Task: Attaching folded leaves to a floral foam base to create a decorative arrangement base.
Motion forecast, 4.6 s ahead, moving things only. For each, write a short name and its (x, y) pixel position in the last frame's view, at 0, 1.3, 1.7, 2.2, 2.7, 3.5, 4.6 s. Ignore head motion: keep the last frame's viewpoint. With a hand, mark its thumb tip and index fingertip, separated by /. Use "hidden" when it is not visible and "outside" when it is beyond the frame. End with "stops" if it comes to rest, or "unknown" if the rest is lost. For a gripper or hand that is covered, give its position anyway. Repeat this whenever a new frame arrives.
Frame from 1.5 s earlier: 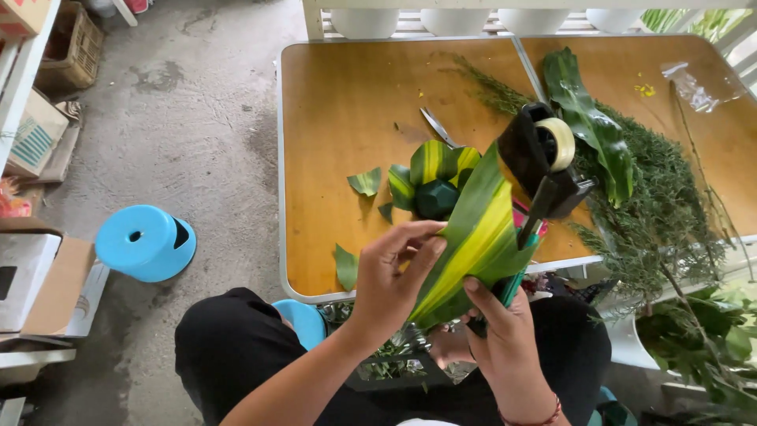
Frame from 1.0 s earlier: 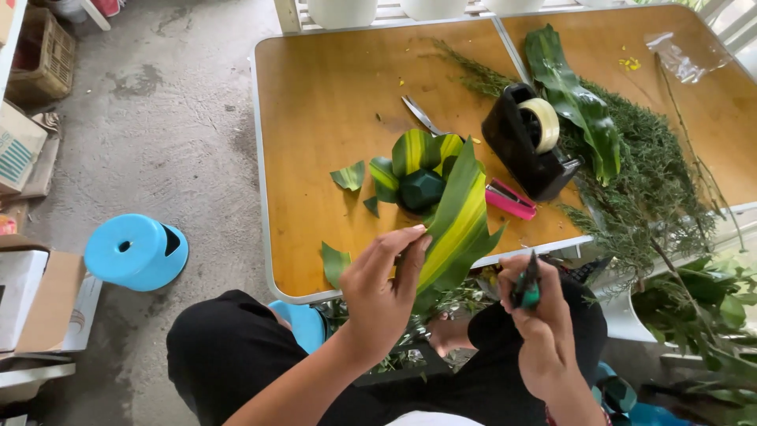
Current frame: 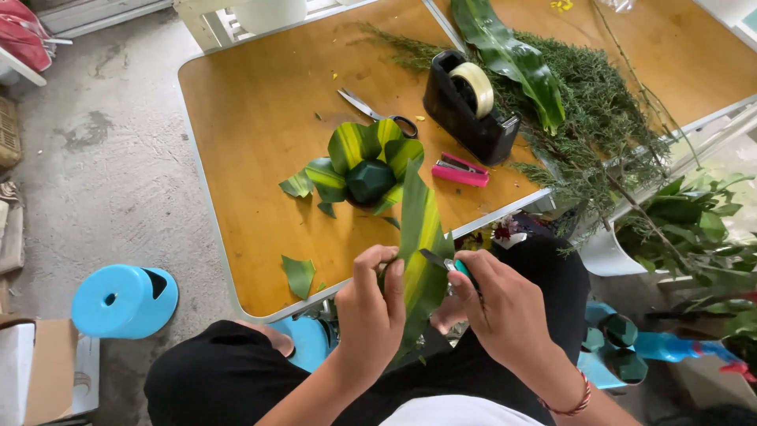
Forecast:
green and yellow striped leaf: (419, 260) (373, 286) (370, 276) (273, 254) (285, 251) (347, 259) (356, 274)
teal utility knife: (455, 269) (474, 268) (445, 258) (384, 143) (370, 139) (388, 260) (389, 267)
pointed striped leaf tip piece: hidden (369, 168) (369, 168) (367, 179) (368, 184) hidden hidden
left hand: (396, 267)/(390, 255) (375, 276)/(372, 266) (375, 273)/(373, 266) (258, 231)/(263, 230) (276, 231)/(279, 225) (353, 253)/(351, 249) (354, 274)/(347, 270)
right hand: (456, 276)/(458, 263) (471, 282)/(467, 265) (407, 279)/(432, 248) (367, 167)/(384, 157) (364, 162)/(375, 157) (387, 272)/(400, 257) (389, 277)/(395, 271)

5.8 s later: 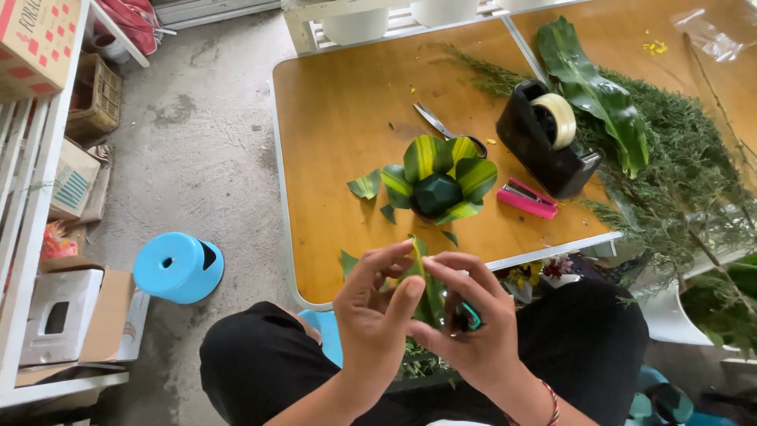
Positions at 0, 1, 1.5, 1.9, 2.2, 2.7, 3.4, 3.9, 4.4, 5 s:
green and yellow striped leaf: (423, 284) (406, 263) (411, 271) (410, 273) (414, 271) (423, 270) (398, 286) (366, 266) (384, 233) (424, 259)
teal utility knife: (466, 315) (448, 258) (436, 263) (444, 264) (454, 264) (459, 266) (463, 285) (437, 315) (471, 290) (507, 313)
left hand: (418, 281)/(412, 249) (423, 259)/(416, 252) (424, 265)/(424, 256) (424, 267)/(421, 257) (424, 269)/(422, 261) (424, 271)/(422, 265) (387, 279)/(381, 272) (326, 220)/(329, 220) (400, 243)/(408, 208) (275, 204)/(336, 218)
right hand: (406, 325)/(424, 266) (440, 268)/(458, 257) (433, 274)/(450, 270) (444, 276)/(462, 280) (455, 274)/(465, 281) (466, 274)/(457, 276) (469, 284)/(458, 310) (401, 318)/(406, 308) (426, 296)/(433, 292) (468, 317)/(476, 302)

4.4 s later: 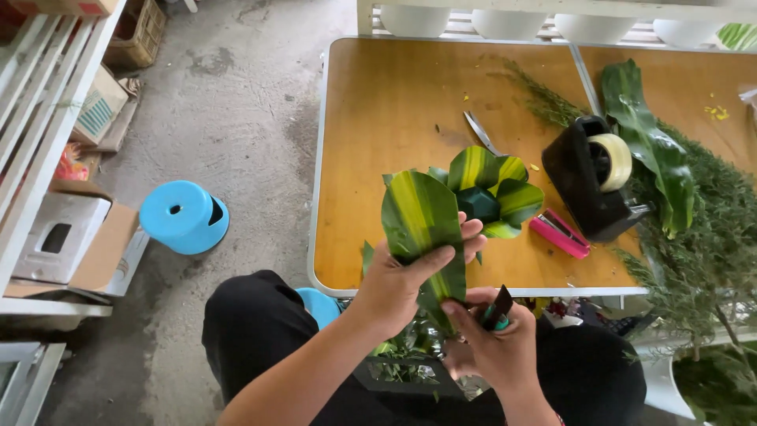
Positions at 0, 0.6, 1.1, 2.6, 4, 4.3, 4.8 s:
green and yellow striped leaf: (426, 237) (451, 271) (443, 258) (446, 290) (422, 294) (393, 275) (411, 269)
teal utility knife: (497, 315) (526, 346) (529, 319) (491, 294) (468, 301) (457, 309) (471, 300)
left hand: (451, 252)/(463, 219) (333, 182)/(385, 210) (436, 243)/(443, 228) (467, 286)/(459, 289) (419, 294)/(415, 297) (387, 275)/(379, 269) (424, 272)/(418, 266)
right hand: (449, 309)/(456, 307) (484, 339)/(495, 327) (544, 304)/(527, 287) (488, 304)/(495, 294) (478, 307)/(454, 309) (467, 308)/(438, 314) (467, 298)/(452, 303)

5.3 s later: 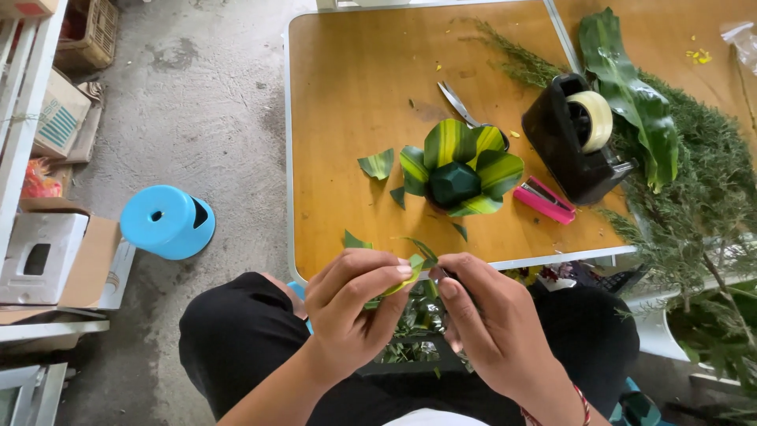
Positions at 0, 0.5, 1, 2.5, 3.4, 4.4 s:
green and yellow striped leaf: (405, 275) (401, 279) (404, 279) (411, 255) (388, 239) (382, 232)
teal utility knife: (445, 276) (444, 282) (489, 281) (489, 271) (435, 284) (428, 299)
left hand: (408, 283)/(406, 275) (407, 283)/(402, 275) (405, 251)/(397, 248) (423, 236)/(439, 227) (417, 234)/(417, 230) (412, 233)/(410, 227)
right hand: (446, 283)/(429, 286) (444, 284)/(426, 292) (451, 281)/(452, 244) (460, 256)/(452, 254) (438, 249)/(420, 271) (427, 253)/(410, 283)

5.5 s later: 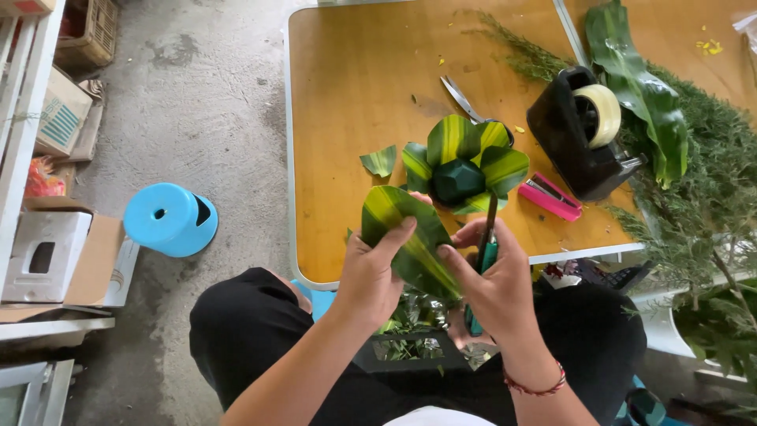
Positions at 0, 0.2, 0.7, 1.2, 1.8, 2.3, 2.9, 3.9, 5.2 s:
teal utility knife: (484, 266) (497, 259) (454, 288) (448, 285) (447, 287) (449, 286) (442, 292) (435, 308) (459, 288)
left hand: (416, 220)/(419, 200) (419, 229)/(408, 188) (426, 227)/(423, 212) (428, 234)/(423, 222) (428, 231)/(423, 223) (429, 235)/(424, 227) (429, 229)/(421, 224) (393, 202)/(386, 196) (419, 225)/(423, 216)
right hand: (442, 248)/(460, 237) (453, 252)/(470, 239) (454, 246)/(428, 273) (449, 244)/(422, 269) (449, 244)/(420, 271) (450, 243)/(421, 270) (447, 247)/(416, 272) (409, 291)/(413, 309) (463, 247)/(433, 267)

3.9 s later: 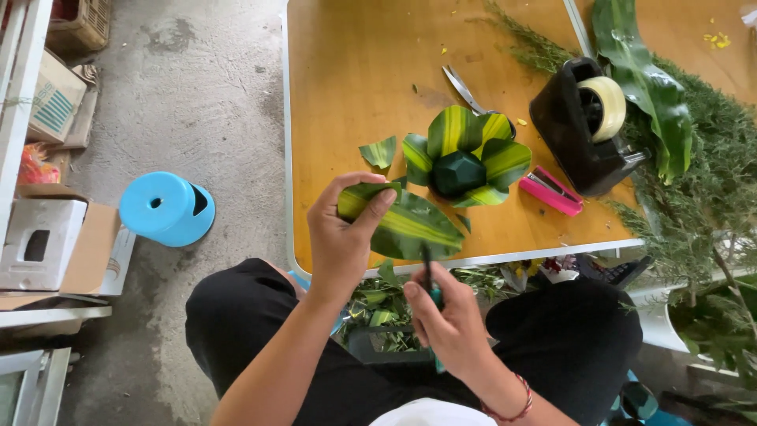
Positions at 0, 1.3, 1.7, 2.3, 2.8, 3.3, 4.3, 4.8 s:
green and yellow striped leaf: (402, 221) (407, 232) (402, 228) (407, 229) (424, 233) (426, 215) (378, 204) (389, 207)
teal utility knife: (433, 302) (457, 282) (446, 278) (447, 282) (437, 302) (422, 324) (412, 269) (417, 261)
left hand: (392, 194)/(384, 187) (418, 217)/(422, 208) (426, 223)/(431, 218) (432, 224)/(434, 222) (427, 222)/(431, 218) (419, 215)/(421, 212) (386, 209)/(379, 188) (394, 207)/(387, 191)
right hand: (407, 285)/(411, 302) (463, 240)/(431, 260) (449, 237)/(419, 252) (450, 242)/(420, 259) (439, 245)/(412, 278) (413, 259)/(393, 299) (404, 233)/(388, 256) (406, 241)/(407, 258)

